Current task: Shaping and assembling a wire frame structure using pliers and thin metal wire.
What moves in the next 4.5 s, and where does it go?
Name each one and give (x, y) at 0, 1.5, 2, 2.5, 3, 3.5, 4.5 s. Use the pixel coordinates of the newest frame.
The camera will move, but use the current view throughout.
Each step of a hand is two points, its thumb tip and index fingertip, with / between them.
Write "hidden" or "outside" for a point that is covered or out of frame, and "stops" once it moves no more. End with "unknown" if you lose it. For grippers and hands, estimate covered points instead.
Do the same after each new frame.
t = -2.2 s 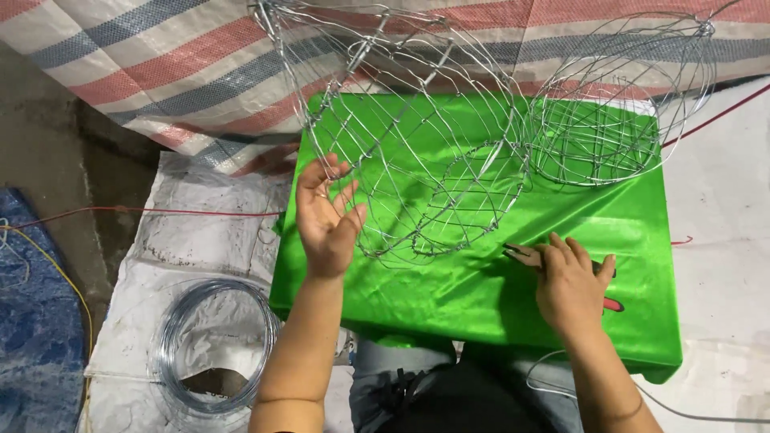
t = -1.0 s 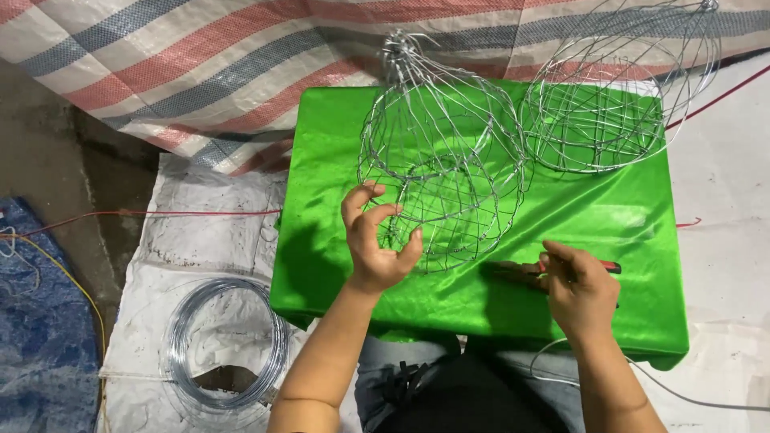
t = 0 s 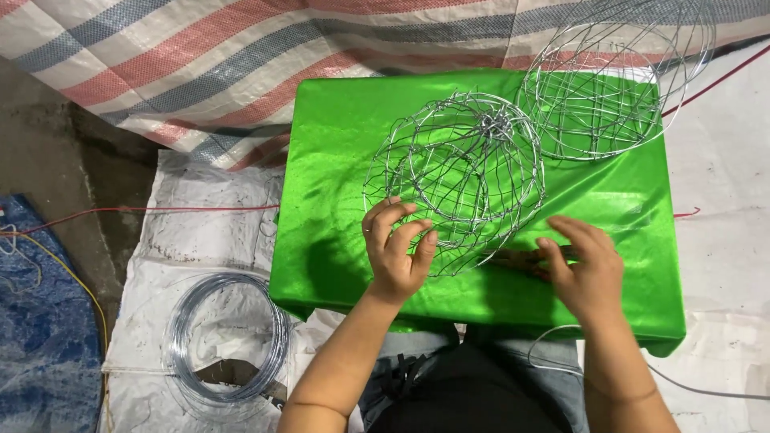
teardrop-shaped wire cage: (457, 178) (463, 166) (470, 164) (469, 164) (472, 161) stops
red-handled pliers: (549, 265) (472, 322) (452, 308) (467, 315) (468, 302) (471, 328) (483, 294)
left hand: (436, 231)/(431, 224) (459, 242)/(445, 224) (450, 245)/(447, 228) (456, 247)/(448, 227) (455, 246)/(449, 217) (445, 245)/(450, 210) (465, 245)/(468, 228)
right hand: (541, 239)/(550, 222) (470, 330)/(449, 310) (452, 311)/(433, 294) (471, 305)/(446, 302) (463, 301)/(449, 297) (469, 340)/(446, 318) (477, 300)/(462, 297)

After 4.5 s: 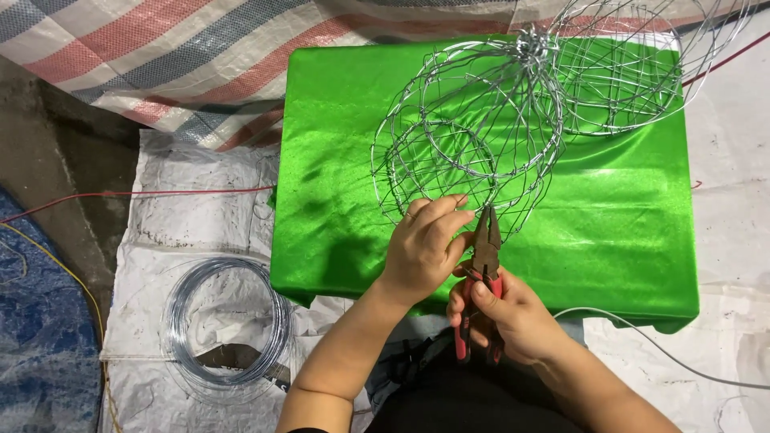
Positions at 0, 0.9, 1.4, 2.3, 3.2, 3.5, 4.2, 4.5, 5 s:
teardrop-shaped wire cage: (473, 135) (473, 141) (479, 142) (470, 141) (471, 128) (429, 101) (467, 149) stops
red-handled pliers: (484, 279) (464, 293) (458, 293) (514, 276) (515, 282) (530, 270) (534, 261) stops
left hand: (463, 228)/(468, 211) (441, 213)/(421, 196) (448, 220)/(425, 194) (449, 237)/(428, 227) (419, 184)/(416, 186) (413, 195)/(410, 196) (469, 210)/(439, 188) (484, 190)/(480, 143) (475, 189)/(480, 161)
right hand: (477, 285)/(462, 282) (462, 302)/(441, 285) (457, 299)/(435, 281) (502, 302)/(497, 267) (501, 300)/(497, 267) (512, 291)/(508, 255) (520, 253)/(517, 249) (520, 262)/(517, 246) (524, 258)/(522, 242)

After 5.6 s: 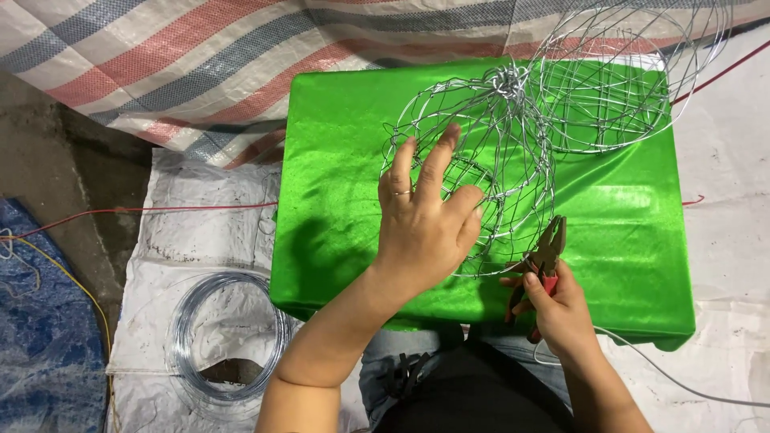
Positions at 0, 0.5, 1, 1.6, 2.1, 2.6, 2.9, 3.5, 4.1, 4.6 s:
teardrop-shaped wire cage: (472, 168) (480, 175) (482, 170) (482, 169) (482, 172) (484, 172) (483, 173) (486, 177) (480, 172) (478, 168)
red-handled pliers: (543, 274) (559, 260) (546, 252) (547, 254) (550, 255) (552, 253) (552, 253) (553, 254) (561, 254) (553, 254)
left hand: (476, 202)/(471, 196) (478, 207)/(484, 194) (499, 199)/(487, 203) (476, 190)/(473, 190) (472, 189)/(465, 182) (517, 159)/(497, 106) (503, 157)/(509, 92) (509, 193)/(504, 104) (444, 234)/(426, 220) (465, 231)/(431, 232)
right hand: (528, 277)/(526, 261) (540, 263)/(553, 240) (512, 262)/(532, 233) (518, 252)/(531, 247) (518, 255)/(531, 245) (524, 263)/(534, 235) (525, 265)/(533, 237) (526, 264)/(536, 238) (532, 260)/(544, 235) (530, 256)/(537, 234)

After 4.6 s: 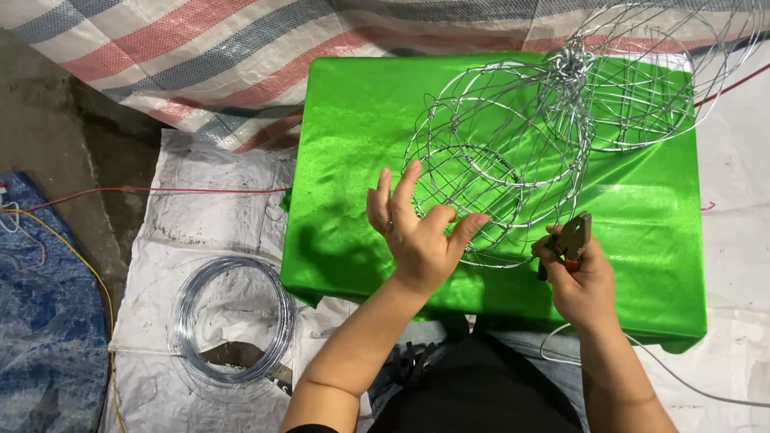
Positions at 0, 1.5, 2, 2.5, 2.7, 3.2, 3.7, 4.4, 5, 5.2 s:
teardrop-shaped wire cage: (500, 156) (499, 154) (495, 157) (494, 155) (499, 152) (512, 120) (514, 122) (514, 114) (513, 104) (514, 102)
red-handled pliers: (568, 249) (561, 248) (619, 265) (589, 269) (590, 267) (592, 265) (588, 262) (573, 245) (587, 245) (587, 245)
left hand: (486, 218)/(450, 218) (483, 225)/(458, 218) (432, 242)/(425, 227) (428, 254)/(424, 245) (444, 254)/(447, 249) (465, 221)/(470, 216) (491, 221)/(486, 209) (489, 214)/(492, 186) (498, 207)/(464, 201) (498, 204)/(487, 191)
right hand: (544, 250)/(552, 228) (539, 252)/(545, 229) (606, 262)/(616, 236) (599, 249)/(590, 238) (597, 249)/(590, 238) (596, 248)/(589, 237) (586, 249)/(578, 244) (562, 239)/(586, 235) (544, 195)/(553, 174) (538, 195)/(530, 186)

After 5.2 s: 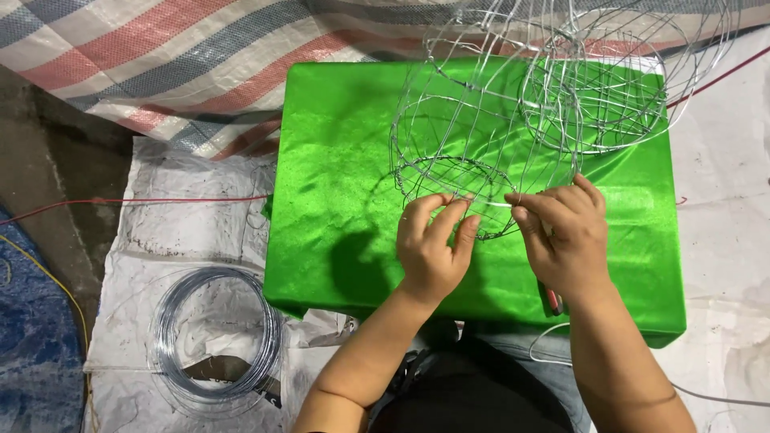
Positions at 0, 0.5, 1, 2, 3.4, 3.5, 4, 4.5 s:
teardrop-shaped wire cage: (491, 113) (489, 113) (483, 115) (504, 120) (510, 132) (504, 135) (489, 129) (464, 146)
left hand: (479, 215)/(468, 202) (484, 208)/(463, 228) (480, 209)/(468, 232) (487, 217)/(468, 225) (502, 245)/(465, 251) (503, 243)/(464, 251) (489, 274)/(472, 258) (471, 229)/(481, 219)
right hand: (518, 205)/(510, 195) (503, 210)/(502, 208) (494, 210)/(491, 208) (500, 180)/(495, 173) (526, 203)/(510, 192) (533, 195)/(513, 200) (532, 187)/(515, 166) (504, 204)/(498, 166)

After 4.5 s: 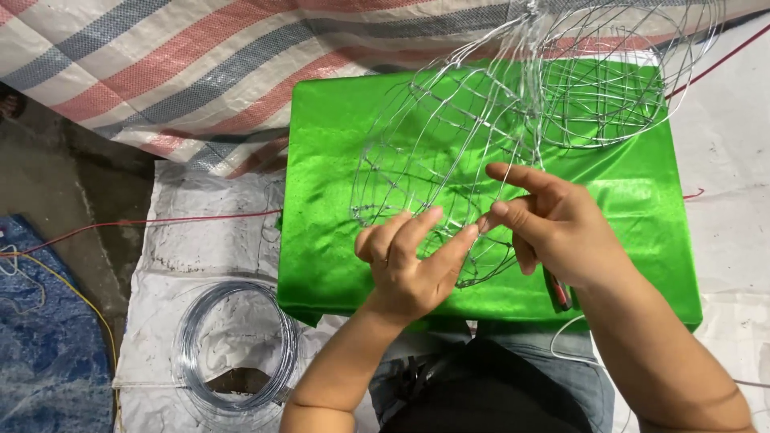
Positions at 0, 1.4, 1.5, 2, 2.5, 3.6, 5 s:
teardrop-shaped wire cage: (457, 154) (445, 163) (445, 163) (448, 167) (445, 168) (431, 172) (414, 188)
left hand: (466, 235)/(474, 225) (458, 260)/(452, 231) (460, 250)/(442, 237) (458, 255)/(442, 255) (456, 260)/(465, 243) (462, 307)/(448, 251) (459, 323)/(442, 291)
right hand: (497, 209)/(492, 171) (514, 248)/(534, 205) (470, 264)/(491, 225) (460, 273)/(470, 251) (475, 272)/(475, 246) (466, 270)/(484, 249) (453, 213)/(461, 212)

